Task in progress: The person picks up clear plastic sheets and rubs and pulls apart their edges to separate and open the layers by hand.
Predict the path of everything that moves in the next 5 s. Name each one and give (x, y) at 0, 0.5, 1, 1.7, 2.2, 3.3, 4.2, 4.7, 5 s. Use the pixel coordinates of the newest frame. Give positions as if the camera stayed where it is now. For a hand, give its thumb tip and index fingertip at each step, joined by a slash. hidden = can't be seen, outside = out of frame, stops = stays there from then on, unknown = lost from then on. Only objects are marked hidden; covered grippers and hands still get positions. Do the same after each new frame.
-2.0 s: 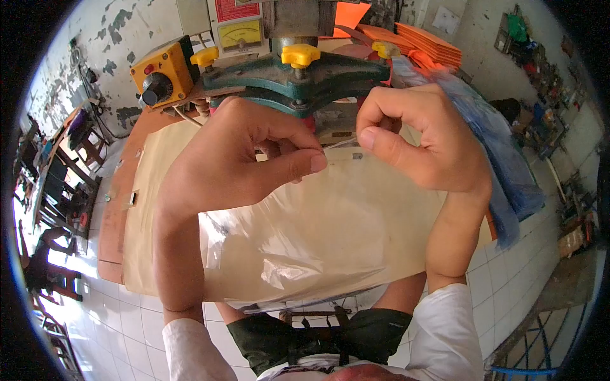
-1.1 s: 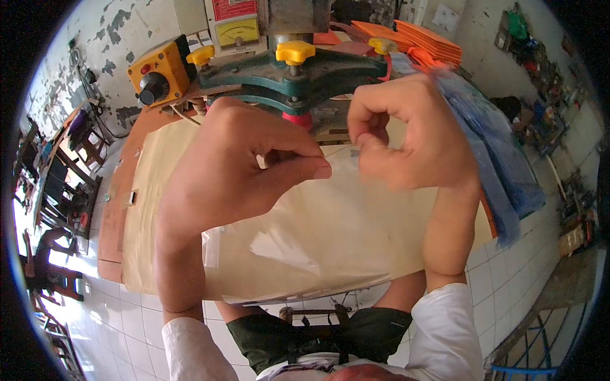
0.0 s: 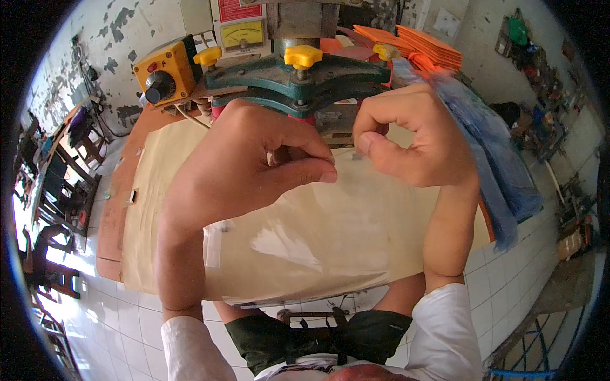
clear plastic sheet: (305, 227) (304, 227) (316, 219) (312, 223) (311, 221) (312, 216) (316, 216) (319, 215) (321, 209)
left hand: (324, 177)/(317, 166) (330, 178)/(325, 170) (324, 157)/(317, 154) (325, 173)/(320, 168) (322, 167)/(311, 164) (321, 161)/(312, 157) (329, 165)/(325, 164) (332, 171)/(332, 162) (328, 164)/(328, 161)
right hand: (370, 145)/(371, 143) (350, 162)/(353, 150) (374, 139)/(381, 132) (380, 154)/(383, 150) (390, 139)/(393, 138) (401, 117)/(400, 114) (367, 150)/(366, 144) (370, 148)/(369, 144) (389, 131)/(388, 128)

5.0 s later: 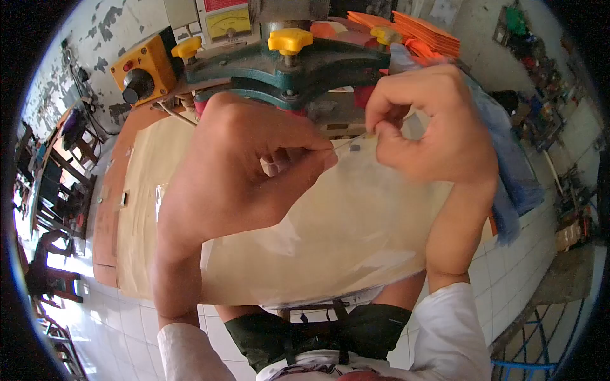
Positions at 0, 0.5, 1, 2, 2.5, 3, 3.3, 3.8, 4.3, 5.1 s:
clear plastic sheet: (313, 217) (306, 217) (311, 218) (303, 213) (297, 213) (305, 214) (304, 219) (305, 226) (317, 228) (334, 236)
left hand: (320, 166)/(319, 162) (323, 163)/(317, 158) (316, 166)/(316, 161) (312, 152)/(312, 148) (300, 155)/(299, 154) (292, 137)/(289, 139) (285, 138)/(285, 133) (284, 157)/(284, 159) (308, 163)/(300, 167) (324, 174)/(322, 182)
right hand: (390, 126)/(389, 123) (355, 144)/(352, 138) (355, 144)/(357, 136) (343, 147)/(348, 131) (400, 130)/(408, 123) (391, 127)/(391, 114) (361, 130)/(356, 114) (349, 150)/(339, 136) (348, 149)/(347, 140) (365, 167)/(369, 160)

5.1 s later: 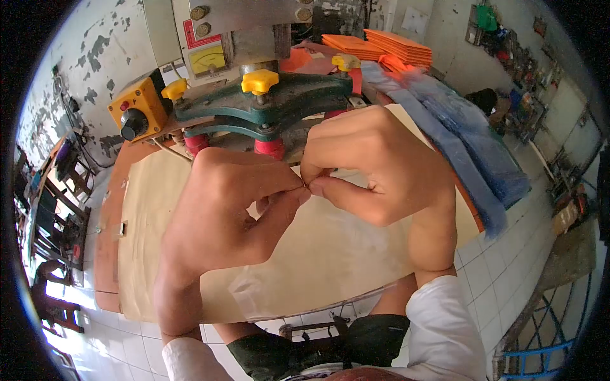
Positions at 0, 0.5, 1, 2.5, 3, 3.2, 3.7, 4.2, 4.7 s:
clear plastic sheet: (305, 242) (279, 238) (284, 229) (283, 220) (294, 215) (295, 211) (288, 213) (296, 212) (297, 217)
left hand: (291, 191)/(289, 198) (258, 174)/(252, 179) (231, 167)/(228, 170) (252, 165)/(249, 165) (272, 170)/(264, 154) (270, 180)/(270, 150) (258, 161)/(262, 145) (269, 177)/(269, 154) (269, 197)/(277, 155)
right hand: (326, 182)/(327, 177) (347, 157)/(347, 152) (362, 140)/(369, 134) (338, 146)/(336, 138) (314, 141)/(316, 135) (312, 136)/(317, 133) (316, 128)/(317, 127) (317, 133)/(319, 132) (321, 131)/(323, 130)

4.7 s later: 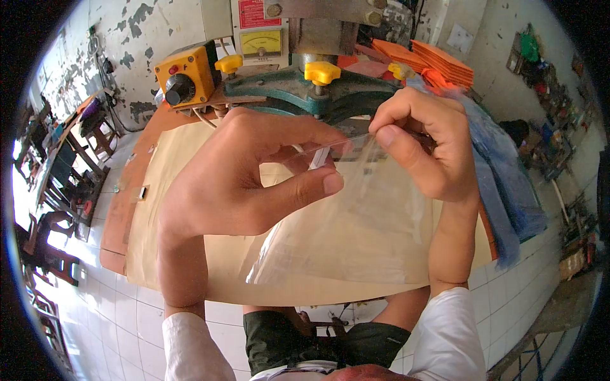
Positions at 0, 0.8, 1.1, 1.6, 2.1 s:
left hand: (326, 185)/(338, 146) (333, 188)/(340, 129) (338, 184)/(338, 131) (335, 192)/(335, 140) (334, 185)/(328, 145)

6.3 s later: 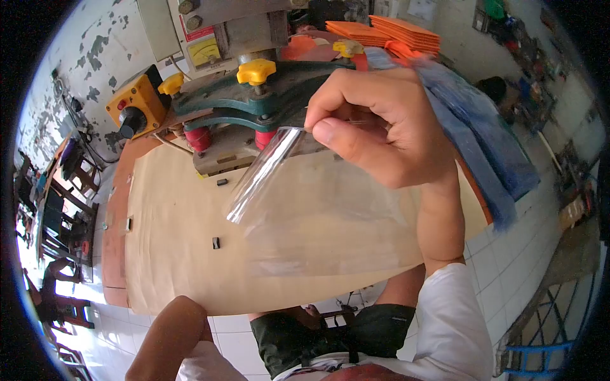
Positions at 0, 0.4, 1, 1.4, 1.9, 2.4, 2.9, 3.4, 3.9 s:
clear plastic sheet: hidden (323, 204) (317, 206) (308, 217) (292, 221) (293, 225) (288, 228) (289, 225) (285, 212)

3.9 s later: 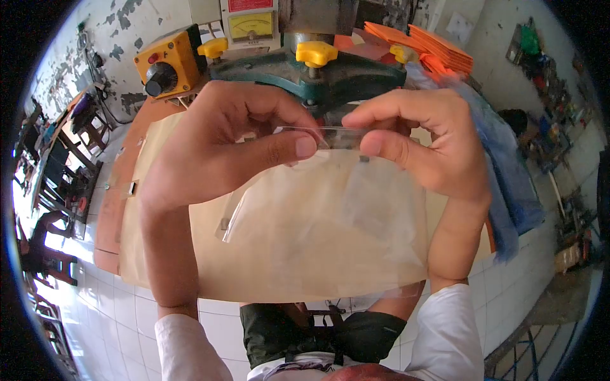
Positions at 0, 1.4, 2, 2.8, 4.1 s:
clear plastic sheet: (330, 208) (314, 204) (315, 216) (310, 216) (282, 189)
left hand: (309, 153)/(310, 139) (283, 116)/(259, 109) (306, 143)/(301, 125) (271, 118)/(275, 104) (215, 89)/(218, 91)
right hand: (362, 151)/(355, 123) (367, 127)/(359, 119) (360, 136)/(358, 129) (361, 133)/(358, 130) (362, 131)/(360, 122)

